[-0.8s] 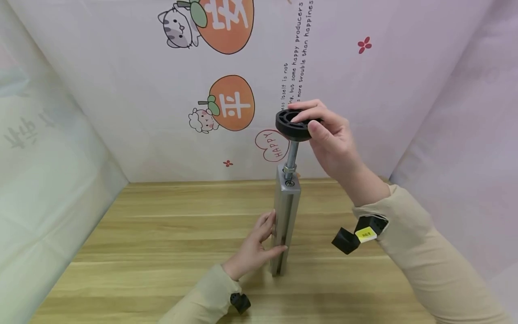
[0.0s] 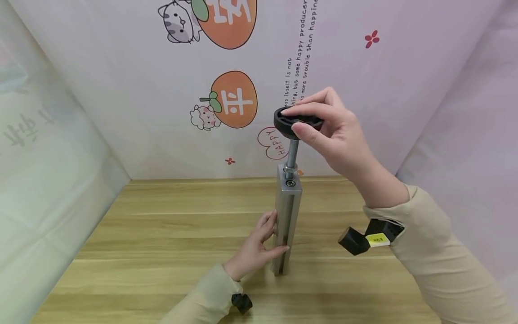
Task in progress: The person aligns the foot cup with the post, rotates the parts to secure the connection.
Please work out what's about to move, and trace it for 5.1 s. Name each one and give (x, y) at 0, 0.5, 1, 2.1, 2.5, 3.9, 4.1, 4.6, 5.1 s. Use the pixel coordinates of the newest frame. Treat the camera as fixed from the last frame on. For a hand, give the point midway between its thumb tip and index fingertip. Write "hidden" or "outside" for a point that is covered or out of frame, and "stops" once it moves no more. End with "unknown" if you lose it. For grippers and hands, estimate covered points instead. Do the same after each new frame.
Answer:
right hand: (294, 121) (286, 124) (298, 114) (306, 103) (308, 110) (305, 112) (306, 116) stops

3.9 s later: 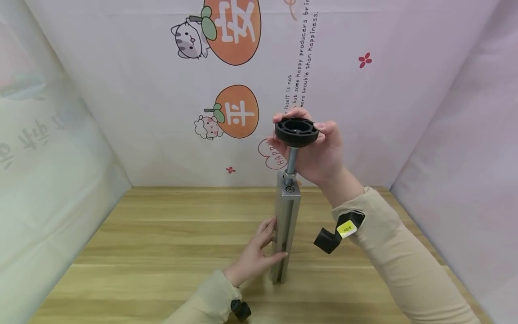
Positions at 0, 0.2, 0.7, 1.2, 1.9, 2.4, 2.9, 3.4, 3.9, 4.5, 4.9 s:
right hand: (304, 123) (305, 127) (305, 127) (303, 129) (292, 129) (289, 130) (287, 129) (287, 129) (303, 118) (306, 120) (309, 116)

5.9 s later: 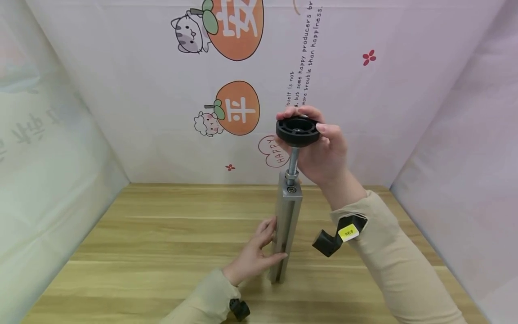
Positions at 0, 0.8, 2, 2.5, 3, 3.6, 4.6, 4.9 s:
right hand: (311, 120) (310, 125) (295, 132) (293, 126) (296, 127) (313, 117) (319, 113) (321, 116)

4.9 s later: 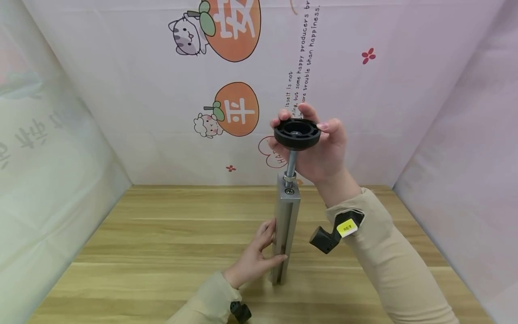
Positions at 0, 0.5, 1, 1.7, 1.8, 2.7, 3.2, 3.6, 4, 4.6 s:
right hand: (315, 118) (303, 126) (290, 135) (283, 135) (283, 135) (300, 116) (305, 118) (310, 119) (317, 118) (308, 119)

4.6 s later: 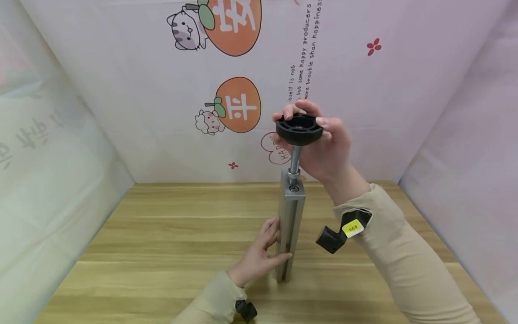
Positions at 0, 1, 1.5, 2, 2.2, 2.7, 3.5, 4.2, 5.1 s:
right hand: (312, 114) (294, 127) (293, 127) (288, 128) (288, 128) (285, 129) (293, 123) (306, 108) (306, 128)

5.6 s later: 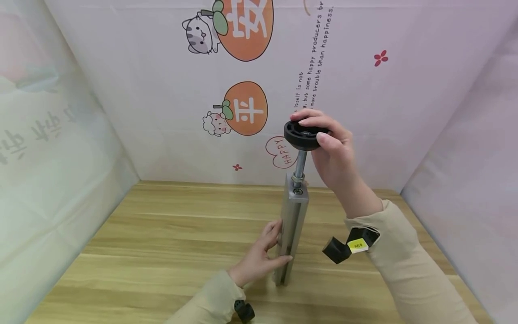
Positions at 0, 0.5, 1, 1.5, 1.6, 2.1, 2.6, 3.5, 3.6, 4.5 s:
right hand: (313, 129) (311, 128) (305, 133) (296, 139) (296, 140) (301, 138) (314, 121) (322, 123) stops

